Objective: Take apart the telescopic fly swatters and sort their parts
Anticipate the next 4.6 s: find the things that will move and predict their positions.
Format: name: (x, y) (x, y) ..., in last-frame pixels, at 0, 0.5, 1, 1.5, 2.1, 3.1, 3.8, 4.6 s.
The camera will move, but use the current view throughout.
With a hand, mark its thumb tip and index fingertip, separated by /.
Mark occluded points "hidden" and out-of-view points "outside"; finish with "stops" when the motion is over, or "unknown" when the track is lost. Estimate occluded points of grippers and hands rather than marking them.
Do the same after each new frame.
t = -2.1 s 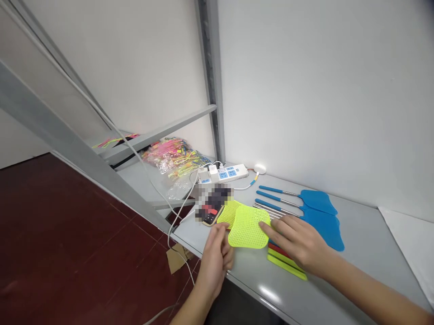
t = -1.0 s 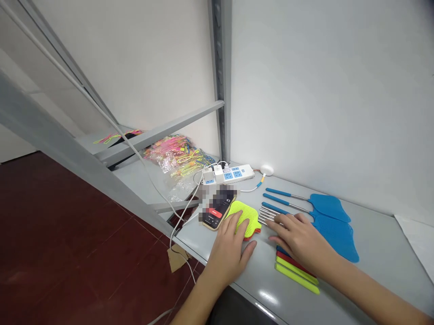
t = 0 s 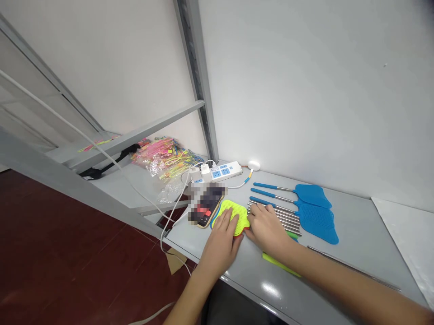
telescopic metal rod: (353, 268) (353, 268) (350, 260) (422, 297) (365, 255) (268, 196) (285, 202) (285, 202)
blue swatter head: (319, 226) (319, 226) (319, 226) (319, 226) (319, 226) (319, 226) (319, 226) (320, 217)
left hand: (241, 235)/(241, 216) (245, 241)/(245, 220) (261, 247)/(265, 231) (319, 262)/(321, 271) (291, 252)/(290, 237) (311, 281)/(301, 251) (306, 274)/(303, 249) (303, 269)/(295, 240)
right hand: (247, 225)/(250, 222) (280, 235)/(282, 227) (352, 270)/(348, 262) (374, 286)/(364, 288) (341, 256)/(332, 257) (276, 207)/(266, 201) (311, 258)/(309, 232) (293, 241)/(297, 220)

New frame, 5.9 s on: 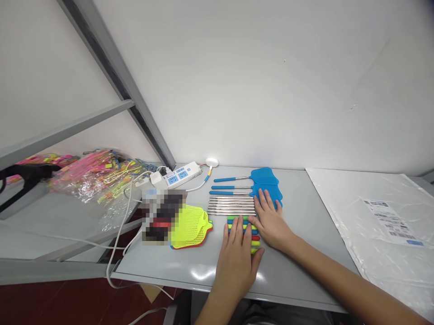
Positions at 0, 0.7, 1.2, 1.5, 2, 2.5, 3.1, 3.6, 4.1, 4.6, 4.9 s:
blue swatter head: (268, 194) (268, 189) (266, 171) (281, 200) (280, 208) (267, 207) (261, 206) (259, 207) (258, 208) (267, 219) (262, 225)
blue handle grip: (221, 192) (220, 192) (231, 172) (297, 153) (314, 168) (290, 166) (276, 167) (271, 164) (275, 164) (283, 173) (277, 178)
telescopic metal rod: (241, 193) (256, 189) (273, 185) (286, 181) (293, 192) (275, 191) (266, 191) (262, 191) (264, 192) (271, 202) (267, 208)
left hand: (260, 249)/(253, 224) (261, 251)/(254, 227) (267, 254)/(254, 222) (262, 238)/(251, 213) (253, 209)/(245, 197) (252, 210)/(244, 197) (250, 210)/(244, 197) (249, 243)/(245, 218) (260, 255)/(247, 222) (256, 255)/(246, 223) (254, 254)/(246, 224)
right hand: (249, 214)/(253, 197) (225, 196)/(228, 193) (238, 182)/(241, 183) (289, 167)/(294, 172) (293, 182)/(295, 187) (273, 182)/(272, 192) (263, 183)/(264, 191) (258, 182)/(262, 191) (259, 182)/(262, 191) (266, 192)/(276, 203) (261, 198)/(267, 208)

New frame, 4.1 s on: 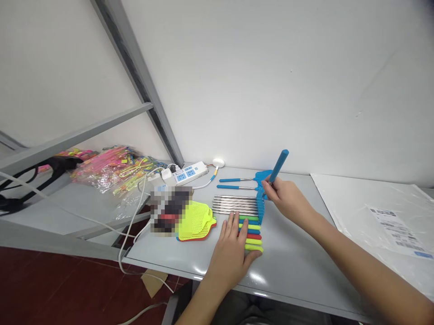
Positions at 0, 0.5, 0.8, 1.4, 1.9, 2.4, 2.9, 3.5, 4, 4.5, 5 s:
blue swatter head: (260, 206) (269, 216) (264, 221) (267, 240) (267, 238) (268, 233) (289, 231) (260, 262) (268, 189) (269, 190) (263, 195)
blue handle grip: (279, 166) (287, 175) (281, 180) (290, 194) (289, 193) (290, 191) (386, 208) (368, 252) (350, 228) (336, 224) (336, 222)
telescopic metal rod: (267, 191) (274, 200) (269, 206) (275, 222) (274, 221) (275, 217) (324, 221) (312, 255) (301, 208) (296, 207) (295, 208)
left hand: (260, 252)/(250, 220) (257, 252)/(248, 221) (255, 251)/(248, 222) (255, 249)/(249, 222) (255, 249)/(249, 223) (257, 250)/(250, 221) (257, 254)/(253, 225) (243, 236)/(240, 222) (244, 236)/(253, 229) (238, 231)/(246, 227) (237, 231)/(245, 228)
right hand: (263, 182)/(266, 190) (269, 191)/(278, 202) (264, 196)/(269, 206) (271, 212)/(274, 222) (270, 210)/(273, 220) (270, 207)/(273, 217) (318, 212)/(314, 224) (305, 252)/(299, 256) (296, 204)/(293, 200) (292, 205)/(287, 203) (292, 207)/(287, 204)

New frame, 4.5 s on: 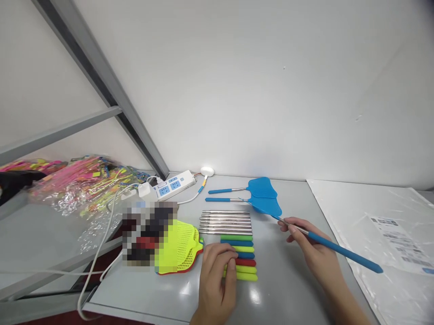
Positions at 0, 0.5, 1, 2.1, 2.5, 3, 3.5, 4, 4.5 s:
yellow swatter head: (178, 246) (178, 246) (178, 244) (183, 243) (181, 246) (186, 247) (185, 249) (187, 257) (187, 257)
blue swatter head: (264, 207) (257, 212) (262, 209) (269, 215) (264, 222) (263, 230) (265, 229) (248, 257) (143, 285)
blue handle grip: (344, 252) (344, 251) (355, 256) (361, 259) (372, 264) (369, 263) (376, 265) (376, 275) outside
telescopic metal rod: (296, 227) (295, 229) (300, 230) (315, 238) (315, 243) (315, 245) (318, 245) (311, 264) (432, 293)
left hand: (229, 264)/(239, 259) (228, 265)/(237, 261) (198, 272)/(204, 265) (189, 273)/(185, 263) (181, 269)/(176, 254) (195, 267)/(185, 246) (189, 263)/(184, 246) (240, 249)/(230, 225) (146, 274)/(142, 260)
right hand: (291, 226)/(285, 222) (291, 229)/(285, 224) (298, 230)/(292, 223) (311, 236)/(304, 229) (312, 238)/(304, 233) (312, 240)/(303, 236) (316, 241)/(307, 237) (296, 259)/(293, 260) (368, 261)/(384, 283)

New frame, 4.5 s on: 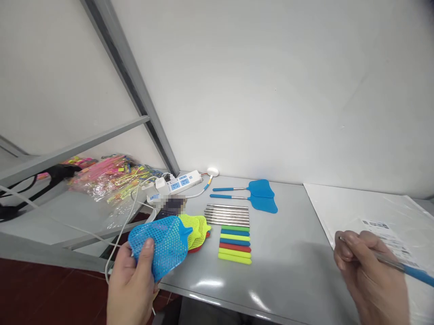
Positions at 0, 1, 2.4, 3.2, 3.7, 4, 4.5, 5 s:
blue swatter head: (160, 246) (184, 230) stops
blue handle grip: (418, 275) (192, 218) (249, 249) (281, 318) (293, 292) (300, 278) (253, 264) (219, 268)
telescopic metal rod: (376, 255) (209, 231) hidden hidden hidden hidden hidden (342, 221)
left hand: (164, 235)/(159, 230) (157, 245)/(153, 232) (240, 248)/(241, 237) (276, 314)/outside (296, 280)/(294, 277) (287, 271)/(279, 263) (259, 274)/(231, 288) (235, 258)/(217, 278)
right hand: (334, 235)/(346, 253) (195, 229)/(201, 239) (261, 258)/(273, 273) (295, 307)/(303, 312) (314, 298)/(323, 313) (305, 286)/(315, 305) (273, 257)/(275, 267) (341, 239)/(358, 241)

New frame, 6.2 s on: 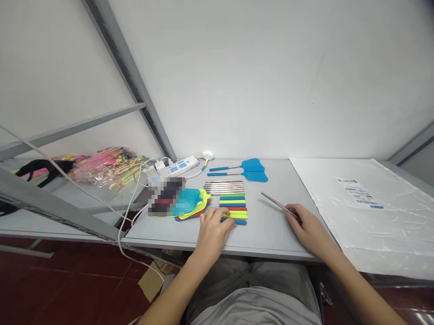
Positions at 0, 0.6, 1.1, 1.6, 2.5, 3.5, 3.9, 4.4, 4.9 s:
telescopic metal rod: (280, 205) (279, 208) (272, 239) (266, 237) (257, 220) (216, 178) (220, 180) stops
left hand: (233, 223)/(235, 225) (234, 221)/(235, 219) (246, 237)/(249, 232) (239, 245)/(245, 248) (235, 231)/(241, 232) (244, 218)/(245, 204) (256, 231)/(243, 204) (255, 227)/(242, 198) (253, 216)/(241, 191)
right hand: (288, 214)/(285, 210) (287, 215)/(286, 212) (279, 246)/(281, 241) (292, 232)/(288, 234) (270, 218)/(269, 221) (220, 176)/(220, 181) (224, 177)/(224, 184) (222, 177)/(224, 183) (225, 173)/(226, 179)

